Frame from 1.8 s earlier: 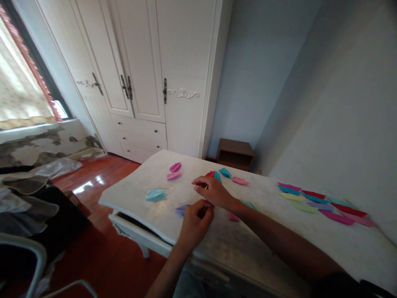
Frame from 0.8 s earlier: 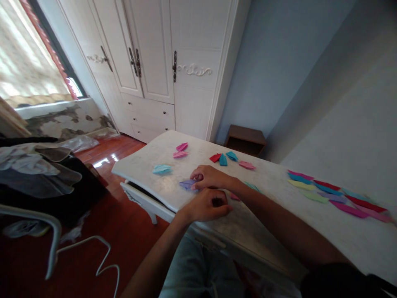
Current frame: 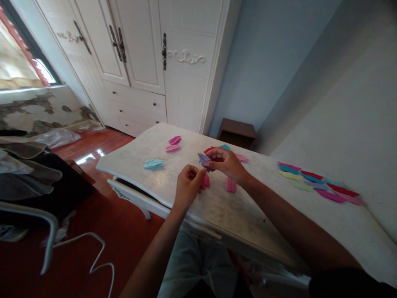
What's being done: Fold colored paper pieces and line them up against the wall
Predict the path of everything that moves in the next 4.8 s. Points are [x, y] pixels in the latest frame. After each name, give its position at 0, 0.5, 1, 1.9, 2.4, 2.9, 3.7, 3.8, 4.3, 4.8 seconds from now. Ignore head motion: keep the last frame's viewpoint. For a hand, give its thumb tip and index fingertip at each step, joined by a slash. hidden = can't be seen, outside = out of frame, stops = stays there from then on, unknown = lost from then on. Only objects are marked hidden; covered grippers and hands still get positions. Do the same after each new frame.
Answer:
lavender folded paper: [204, 161] [234, 175] [318, 196] [360, 216] [358, 208] [365, 212] [369, 216] stops
magenta folded paper: [205, 181] [205, 181] [205, 181] [205, 181] [205, 181] [205, 181] [205, 181] [205, 181] [211, 180] [214, 178]
left hand: [207, 170]/[200, 176] [219, 176]/[214, 181] [301, 213]/[293, 217] [312, 235]/[307, 238] [312, 234]/[306, 238] [311, 235]/[306, 239] [227, 184]/[226, 179] [217, 183]/[213, 173] [215, 181]/[210, 179] [218, 180]/[213, 166]
right hand: [204, 165]/[207, 157] [231, 173]/[232, 172] [318, 194]/[315, 194] [353, 219]/[346, 214] [360, 218]/[349, 208] [371, 220]/[367, 208] [261, 200]/[255, 203] [252, 201]/[247, 204] [236, 191]/[230, 188] [239, 192]/[233, 190]

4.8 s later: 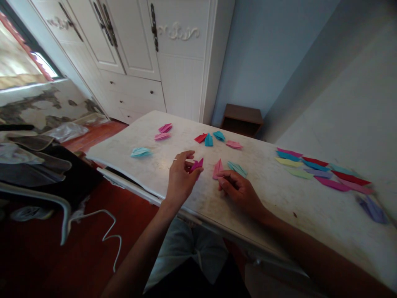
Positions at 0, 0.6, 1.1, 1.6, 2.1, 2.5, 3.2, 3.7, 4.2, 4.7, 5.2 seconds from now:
magenta folded paper: [197, 166] [220, 180] [220, 187] [229, 184] [305, 185] [334, 201] [349, 198] stops
mint green folded paper: [237, 169] [237, 169] [237, 169] [237, 169] [237, 169] [237, 169] [237, 169] [237, 169] [237, 169] [236, 168] [227, 169]
left hand: [201, 168]/[195, 153] [221, 184]/[223, 170] [220, 183]/[218, 171] [232, 179]/[226, 173] [305, 177]/[304, 177] [328, 192]/[331, 196] [350, 206]/[351, 210] [344, 205]/[345, 205] [294, 209]/[298, 201] [224, 183]/[227, 183] [222, 178]/[222, 176]
right hand: [220, 180]/[216, 177] [222, 183]/[219, 187] [225, 181]/[225, 189] [233, 176]/[229, 182] [322, 190]/[311, 189] [350, 210]/[346, 205] [363, 215]/[342, 203] [368, 215]/[348, 203] [347, 211]/[334, 207] [236, 173]/[238, 165] [225, 175]/[236, 169]

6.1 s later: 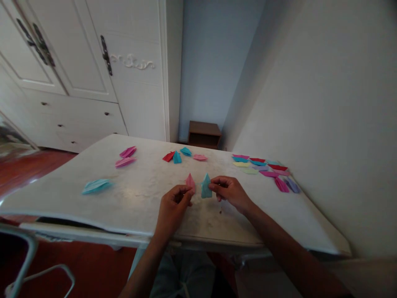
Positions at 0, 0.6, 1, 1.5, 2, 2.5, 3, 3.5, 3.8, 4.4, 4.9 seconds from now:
mint green folded paper: [207, 187] [268, 183] [270, 184] [270, 180] [271, 181] [271, 181] [269, 181] [270, 182] [270, 182] [274, 184] [274, 184]
left hand: [194, 191]/[193, 190] [245, 208]/[248, 208] [247, 217]/[249, 217] [246, 219]/[249, 218] [246, 220]/[249, 221] [246, 220]/[251, 220] [246, 220]/[251, 221] [246, 221]/[251, 222] [245, 222]/[250, 223] [246, 223]/[250, 224] [200, 191]/[202, 187]
right hand: [209, 185]/[209, 187] [267, 181]/[266, 183] [276, 185]/[272, 180] [266, 192]/[263, 184] [277, 188]/[278, 178] [278, 193]/[277, 183] [262, 193]/[262, 183] [266, 198]/[262, 187] [267, 196]/[263, 186] [265, 200]/[259, 190] [229, 196]/[223, 197]

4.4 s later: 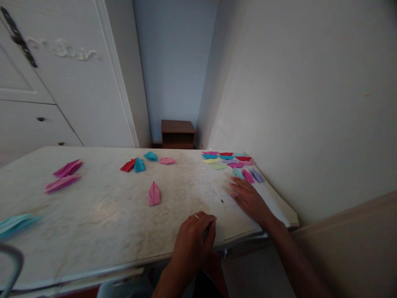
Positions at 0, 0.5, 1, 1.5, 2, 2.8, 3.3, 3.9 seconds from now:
pink folded paper: [154, 194] [154, 194] [154, 199] [153, 208] [190, 199] [230, 179] [230, 179] [233, 178]
left hand: [213, 224]/[217, 223] [162, 202]/[164, 196] [151, 204]/[150, 187] [155, 210]/[154, 212] [196, 198]/[189, 200] [230, 173]/[226, 177] [233, 182]/[230, 181] [231, 178]/[230, 174]
right hand: [231, 194]/[226, 185] [192, 201]/[189, 203] [162, 213]/[159, 205] [162, 213]/[162, 204] [193, 199]/[191, 200] [239, 188]/[235, 188] stops

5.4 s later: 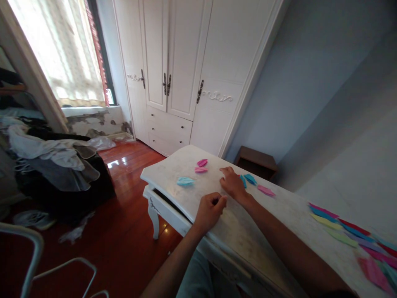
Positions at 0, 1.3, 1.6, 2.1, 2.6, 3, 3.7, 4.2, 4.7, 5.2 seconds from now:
red folded paper: hidden [230, 190] [231, 189] [232, 205] [274, 221] [329, 250] [342, 247] [349, 248] [350, 254] [351, 251]
left hand: [226, 196]/[224, 208] [229, 196]/[227, 203] [230, 196]/[228, 202] [237, 203]/[234, 199] [279, 216]/[273, 217] [330, 251]/[326, 245] [348, 253]/[338, 242] [345, 254]/[344, 253] [349, 259]/[343, 263] [354, 261]/[347, 262]
right hand: [223, 178]/[219, 170] [226, 199]/[224, 184] [230, 193]/[225, 180] [236, 201]/[234, 196] [280, 221]/[274, 217] [339, 248]/[329, 241] [352, 280]/[340, 257] [351, 274]/[342, 253] [359, 279]/[354, 260] [367, 282]/[360, 259]

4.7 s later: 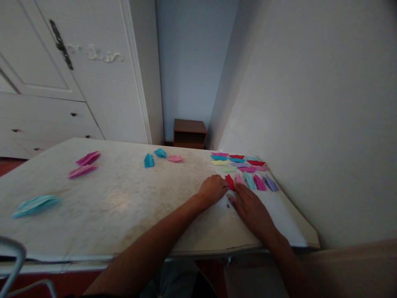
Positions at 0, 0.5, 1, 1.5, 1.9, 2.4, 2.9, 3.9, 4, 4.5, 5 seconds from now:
light blue folded paper: [36, 204] [36, 204] [36, 204] [36, 204] [36, 204] [55, 202] [73, 204] [179, 209] [187, 204] [222, 194] [258, 199]
left hand: [227, 188]/[226, 192] [229, 188]/[228, 190] [194, 193]/[197, 189] [87, 213]/[98, 211] [51, 218]/[60, 217] [22, 219]/[24, 211] [49, 204]/[63, 196] [175, 207]/[176, 207] [184, 202]/[184, 203] [221, 198]/[218, 196] [251, 208]/[249, 198]
right hand: [231, 199]/[231, 186] [233, 199]/[233, 184] [213, 196]/[212, 184] [93, 196]/[89, 191] [51, 209]/[42, 205] [58, 208]/[64, 199] [60, 207]/[67, 201] [178, 206]/[179, 201] [189, 205]/[189, 197] [226, 194]/[224, 187] [261, 199]/[256, 194]

